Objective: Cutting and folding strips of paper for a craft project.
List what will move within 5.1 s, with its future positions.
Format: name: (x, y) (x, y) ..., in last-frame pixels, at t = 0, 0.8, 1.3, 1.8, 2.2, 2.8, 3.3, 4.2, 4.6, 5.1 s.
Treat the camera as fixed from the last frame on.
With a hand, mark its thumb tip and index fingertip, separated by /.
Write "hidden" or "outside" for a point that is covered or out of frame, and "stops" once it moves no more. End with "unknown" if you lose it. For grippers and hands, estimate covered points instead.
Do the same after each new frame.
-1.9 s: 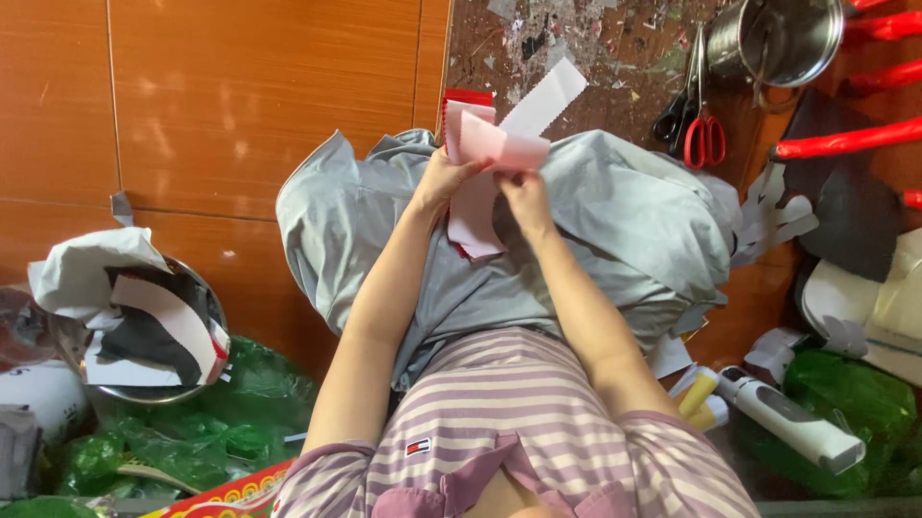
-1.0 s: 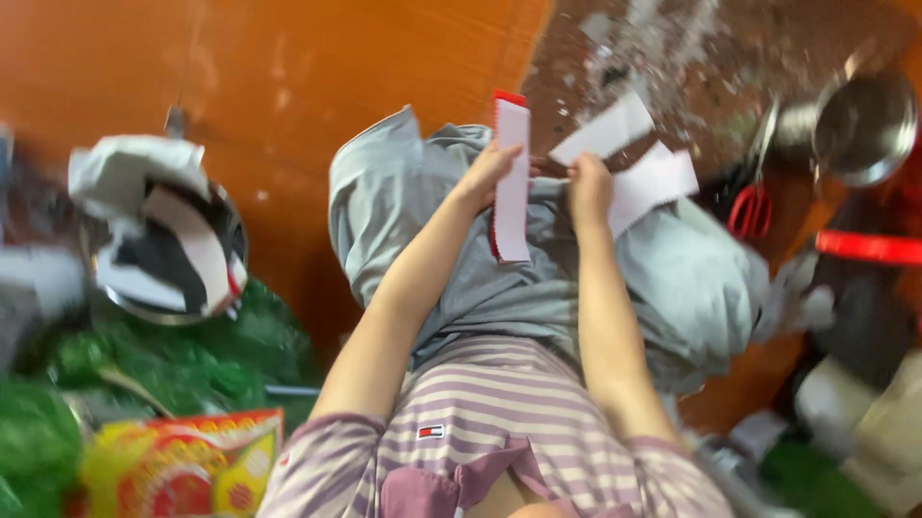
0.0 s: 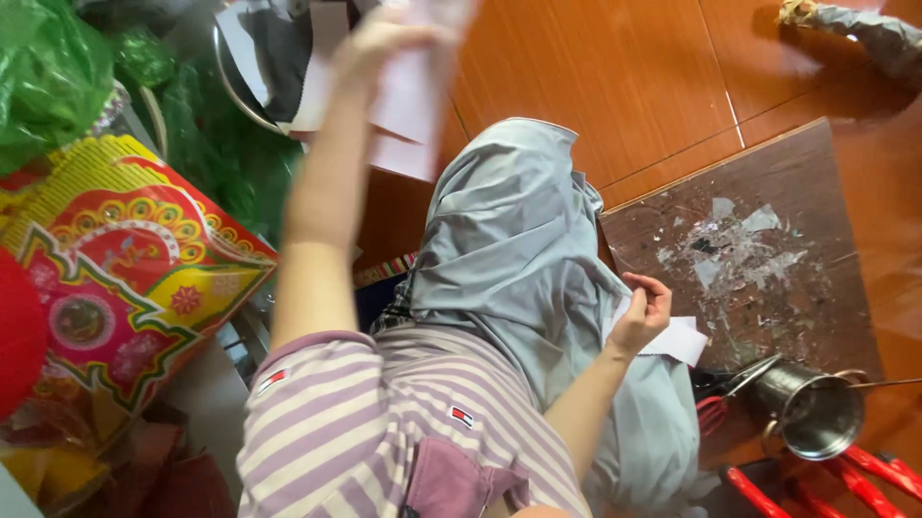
red-handled scissors: (726, 399) (726, 399) (726, 399) (726, 399) (726, 399) (726, 399) (726, 399) (726, 399) (743, 407) (635, 359)
stack of red and white zigzag paper strips: (415, 86) (359, 79) stops
pale pink paper strips with red backing: (668, 338) (668, 338) (668, 338) (674, 320) (730, 314) (706, 289) (707, 321) (713, 267) (683, 222) (743, 195)
left hand: (434, 37)/(438, 3) (519, 84)/(520, 75) (648, 279)/(648, 266) (662, 317)/(670, 285) (677, 313)/(707, 296) (670, 281)/(685, 264) (666, 316)/(697, 280) (661, 276)/(657, 293) (654, 223)/(666, 219) (701, 161)/(729, 165)
right hand: (640, 286)/(642, 277) (500, 324)/(494, 301) outside outside (754, 405)/(734, 405) (654, 293)/(670, 281) (699, 306)/(698, 303) (750, 330)/(760, 328) (732, 422)/(765, 420) (648, 362)/(640, 350)

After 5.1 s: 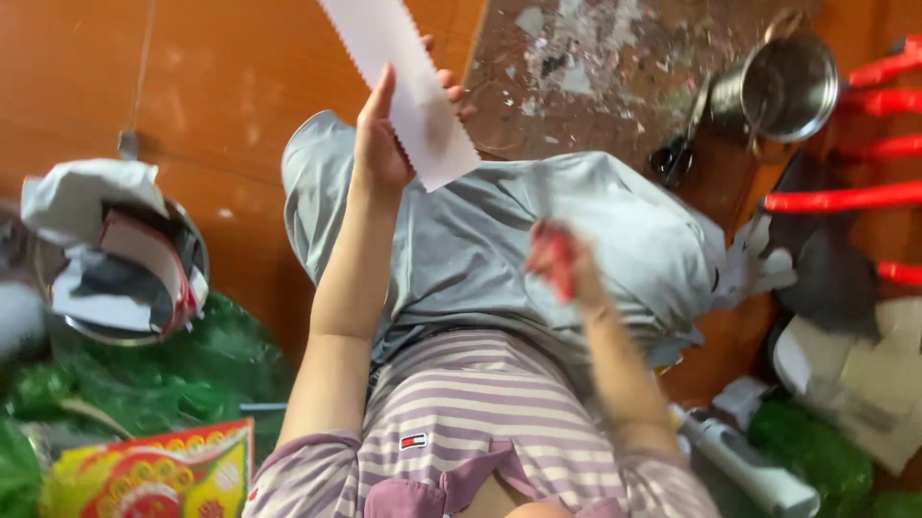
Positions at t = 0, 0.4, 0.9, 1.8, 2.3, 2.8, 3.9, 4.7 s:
red-handled scissors: (552, 237) (450, 277) (453, 268) (459, 264) (452, 270) (450, 264) (461, 254) (468, 249)
pale pink paper strips with red backing: (403, 79) (379, 114) (392, 130) (415, 118) (414, 145) (404, 137) (453, 180) (471, 188)
left hand: (384, 68)/(423, 40) (364, 84)/(411, 60) (378, 105)/(426, 86) (413, 128)/(461, 109) (388, 102)/(445, 108) (368, 99)/(435, 97) (428, 152)/(462, 112) (449, 164)/(488, 135)
right hand: (556, 235)/(543, 231) (442, 298)/(441, 270) (444, 289)/(445, 264) (453, 271)/(451, 260) (459, 281)/(446, 255) (453, 280)/(451, 266) (461, 263)/(457, 246) (467, 253)/(462, 225)

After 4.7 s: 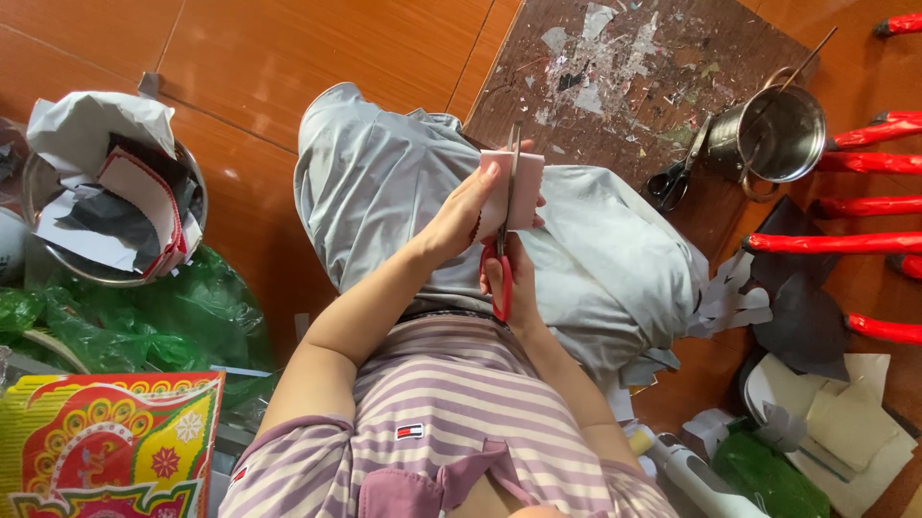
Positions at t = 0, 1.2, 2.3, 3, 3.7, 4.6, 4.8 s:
red-handled scissors: (503, 245) (540, 233) (532, 244) stops
pale pink paper strips with red backing: (510, 190) (439, 172) (504, 259) (503, 248) (518, 225) (544, 217) (542, 205)
narrow red and white zigzag paper strip: hidden hidden hidden (464, 277) (468, 280) (392, 142) (90, 94)
left hand: (492, 163)/(529, 145) (437, 150)/(447, 142) (491, 189)/(509, 186) (501, 201)/(516, 202) (518, 243)/(530, 233) (357, 113)/(355, 111) (96, 127)/(32, 115)
right hand: (490, 255)/(486, 228) (537, 250)/(553, 225) (504, 252)/(503, 248) (533, 224)/(531, 219) (539, 225)/(543, 202) (585, 221)/(590, 220) (593, 223)/(597, 225)

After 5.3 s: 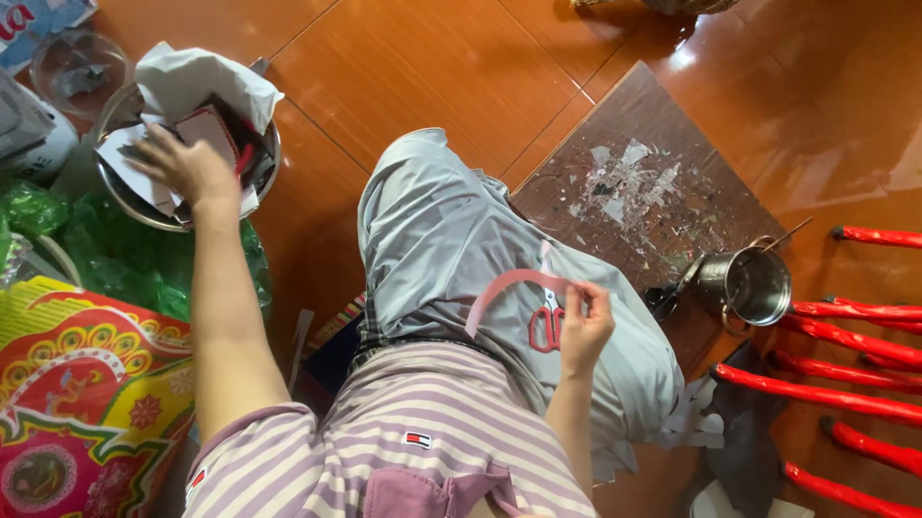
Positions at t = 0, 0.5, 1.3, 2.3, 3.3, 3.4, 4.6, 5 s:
pale pink paper strips with red backing: (519, 278) (537, 274) (552, 257) (550, 237) (492, 196) (493, 207) (472, 198) (469, 197)
left hand: (197, 143)/(191, 143) (539, 266)/(563, 251) (546, 261)/(551, 272) (513, 271)/(514, 282) (492, 174)/(506, 177) (494, 177)/(508, 179) (478, 185)/(489, 185) (474, 184)/(487, 185)
right hand: (572, 287)/(576, 286) (561, 250)/(569, 247) (575, 245)/(580, 241) (614, 241)/(635, 232) (484, 259)/(492, 244) (485, 257)/(493, 243) (539, 322)/(558, 296) (553, 315)/(570, 298)

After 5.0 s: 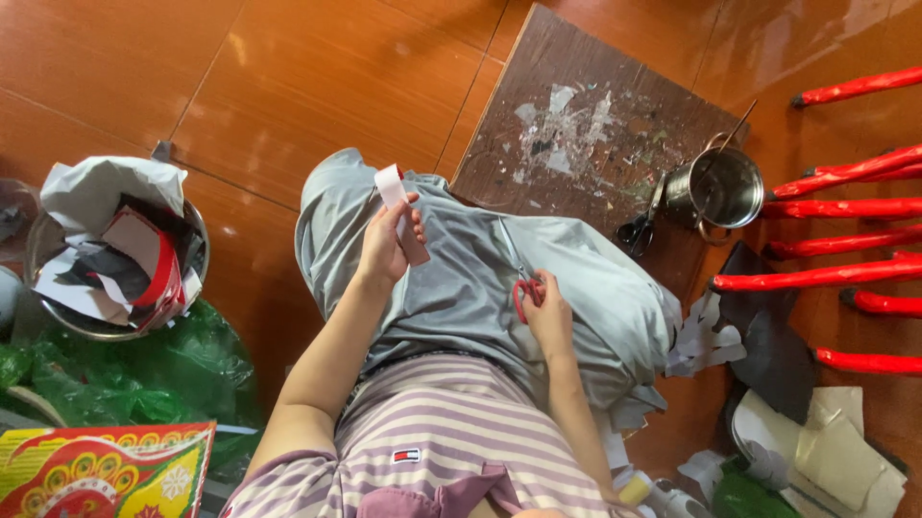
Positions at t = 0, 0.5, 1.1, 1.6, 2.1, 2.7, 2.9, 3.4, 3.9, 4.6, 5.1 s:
red-handled scissors: (523, 278) (518, 285) (476, 309) (470, 310) (466, 296) (466, 290) (468, 293) (467, 295) (470, 302) (469, 297) (472, 291)
pale pink paper strips with red backing: (402, 214) (404, 217) (407, 189) (425, 192) (428, 194) (430, 191) (433, 198) (444, 201) (440, 207) (452, 234) (458, 238)
left hand: (402, 201)/(414, 197) (404, 200)/(415, 196) (401, 172)/(419, 166) (420, 174)/(437, 169) (426, 177)/(443, 173) (431, 180)/(446, 176) (432, 185)/(448, 181) (436, 186)/(455, 183) (432, 183)/(451, 181) (435, 181)/(458, 185) (441, 188)/(465, 192)
right hand: (526, 293)/(536, 270) (511, 301)/(517, 275) (477, 329)/(466, 311) (460, 334)/(455, 305) (454, 317)/(453, 290) (451, 314)/(454, 286) (455, 311)/(460, 296) (453, 312)/(457, 300) (454, 312)/(455, 300) (455, 310)/(456, 298) (453, 302)/(457, 294)

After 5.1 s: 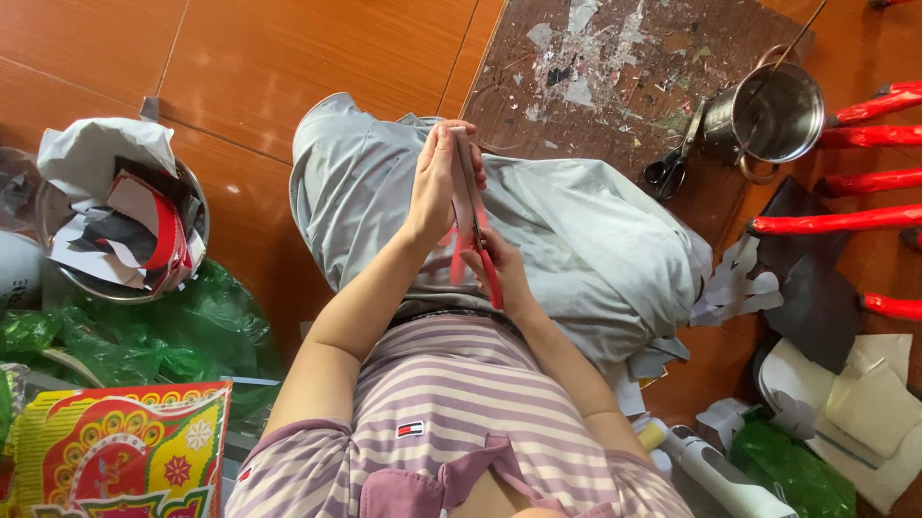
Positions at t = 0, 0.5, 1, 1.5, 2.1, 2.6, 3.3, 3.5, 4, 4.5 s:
red-handled scissors: (480, 242) (489, 239) (506, 226) (477, 244) (472, 247) (476, 241) (474, 242) (476, 243) stops
pale pink paper strips with red backing: (464, 184) (473, 177) (494, 170) (439, 120) (438, 132) (455, 148) (442, 151) (450, 133) (450, 146) (456, 146)
left hand: (444, 128)/(471, 131) (475, 171)/(472, 165) (476, 218)/(483, 224) (424, 97)/(443, 113) (426, 99)/(447, 107) (439, 118)/(464, 129) (417, 100)/(445, 110) (430, 115)/(462, 129) (428, 120)/(460, 133) (441, 130)/(441, 132)
right hand: (462, 253)/(466, 244) (470, 243)/(474, 238) (493, 232)/(489, 234) (468, 258)/(462, 235) (456, 265)/(460, 239) (459, 254)/(468, 235) (458, 258)/(467, 249) (457, 252)/(467, 238) (457, 256)/(466, 242) (462, 257)/(473, 247)

